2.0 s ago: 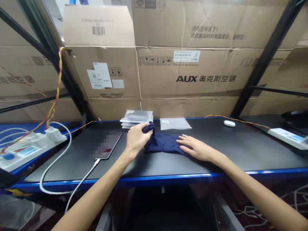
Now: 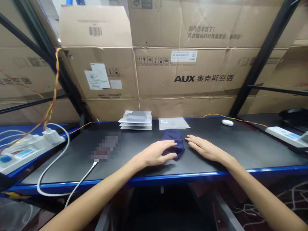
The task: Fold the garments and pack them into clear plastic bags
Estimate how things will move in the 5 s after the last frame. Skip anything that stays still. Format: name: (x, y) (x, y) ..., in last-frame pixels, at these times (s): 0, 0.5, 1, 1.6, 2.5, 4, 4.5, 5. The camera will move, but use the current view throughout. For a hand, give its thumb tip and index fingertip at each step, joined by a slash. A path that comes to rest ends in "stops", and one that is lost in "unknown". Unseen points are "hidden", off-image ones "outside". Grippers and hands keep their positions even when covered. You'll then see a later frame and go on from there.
navy blue garment: (173, 141) (167, 147) (170, 147) (175, 147) (177, 144) (168, 132) (168, 132) (169, 127)
left hand: (176, 156)/(179, 145) (147, 152)/(148, 140) (151, 148)/(151, 137) (164, 137)/(166, 129) (157, 133)/(159, 131) (162, 133)/(165, 132) (159, 133)/(163, 132) (159, 134)/(164, 132)
right hand: (189, 144)/(184, 138) (170, 148)/(164, 139) (174, 150)/(167, 141) (182, 160)/(173, 138) (184, 151)/(173, 142) (168, 133)/(167, 132) (169, 138)/(165, 132) (167, 133)/(164, 132)

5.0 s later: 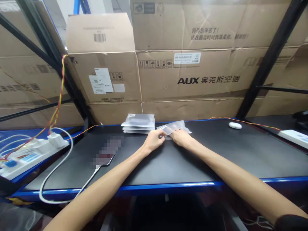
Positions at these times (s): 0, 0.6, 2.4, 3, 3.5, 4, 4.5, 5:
navy blue garment: (173, 131) (174, 130) (172, 134) (174, 135) (179, 137) (160, 116) (145, 117) hidden
clear plastic bag with white label: (174, 128) (173, 129) (172, 133) (174, 135) (178, 137) (160, 116) (143, 117) (142, 117)
left hand: (162, 137)/(167, 136) (159, 137)/(164, 136) (172, 142)/(172, 142) (154, 137)/(156, 138) (167, 142)/(176, 133) (149, 123)/(157, 114) (142, 122)/(142, 116) (146, 118)/(143, 115)
right hand: (171, 136)/(167, 136) (170, 140)/(167, 131) (184, 143)/(181, 145) (194, 144)/(189, 144) (194, 144)/(192, 147) (189, 152)/(191, 155) (186, 154)/(186, 155) (187, 155)/(185, 156)

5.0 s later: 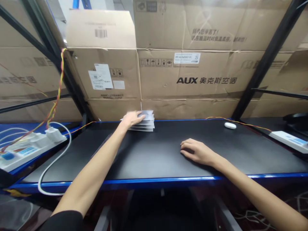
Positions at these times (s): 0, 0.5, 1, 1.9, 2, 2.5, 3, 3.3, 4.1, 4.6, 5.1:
left hand: (145, 116)/(142, 113) (152, 123)/(153, 122) (162, 146)/(161, 135) (162, 145)/(160, 134) unknown
right hand: (183, 152)/(182, 153) (181, 150)/(180, 150) (170, 146)/(166, 134) unknown

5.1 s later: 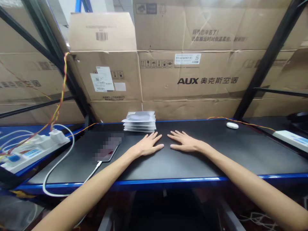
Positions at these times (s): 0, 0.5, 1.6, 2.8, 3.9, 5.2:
clear plastic bag with white label: (140, 116) (140, 116) (140, 116) (140, 116) (171, 137) (169, 136)

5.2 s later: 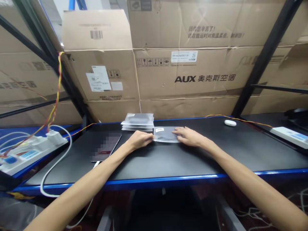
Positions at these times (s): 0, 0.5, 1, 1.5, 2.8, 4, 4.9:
navy blue garment: (167, 135) (171, 131) (169, 133) (167, 132) (167, 140) (172, 151) (167, 138)
clear plastic bag with white label: (167, 135) (171, 132) (169, 133) (166, 132) (167, 133) (170, 124) (170, 125)
left hand: (151, 139)/(153, 140) (154, 142)/(154, 142) (151, 139)/(154, 142) (144, 136)/(147, 138) (162, 142)/(168, 140) (163, 153)/(169, 152) (162, 145)/(165, 143)
right hand: (177, 138)/(172, 133) (160, 143)/(160, 144) (169, 142)/(168, 144) (186, 142)/(183, 143) (183, 143)/(183, 146) (179, 129)/(176, 129) (180, 136)/(176, 136)

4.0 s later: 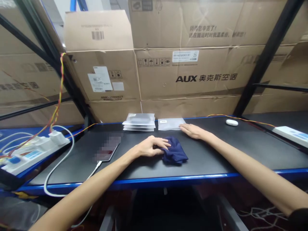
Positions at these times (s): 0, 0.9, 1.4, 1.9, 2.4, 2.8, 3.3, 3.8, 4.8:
navy blue garment: (174, 151) (169, 137) (168, 141) (172, 145) (173, 144) (166, 143) (162, 144) (164, 144) (167, 153)
left hand: (165, 153)/(170, 152) (164, 145)/(167, 143) (160, 133)/(161, 126) (151, 145)/(152, 144) (171, 154)/(168, 148) (143, 134)/(142, 128) (138, 142)/(140, 136) (143, 143)/(145, 144) (152, 143)/(158, 140)
right hand: (181, 129)/(178, 129) (182, 136)/(178, 136) (178, 147)/(174, 138) (191, 147)/(184, 137) (186, 151)/(180, 143) (189, 149)/(183, 142) (189, 149)/(184, 143) (194, 145)/(191, 145) (194, 144)/(184, 140)

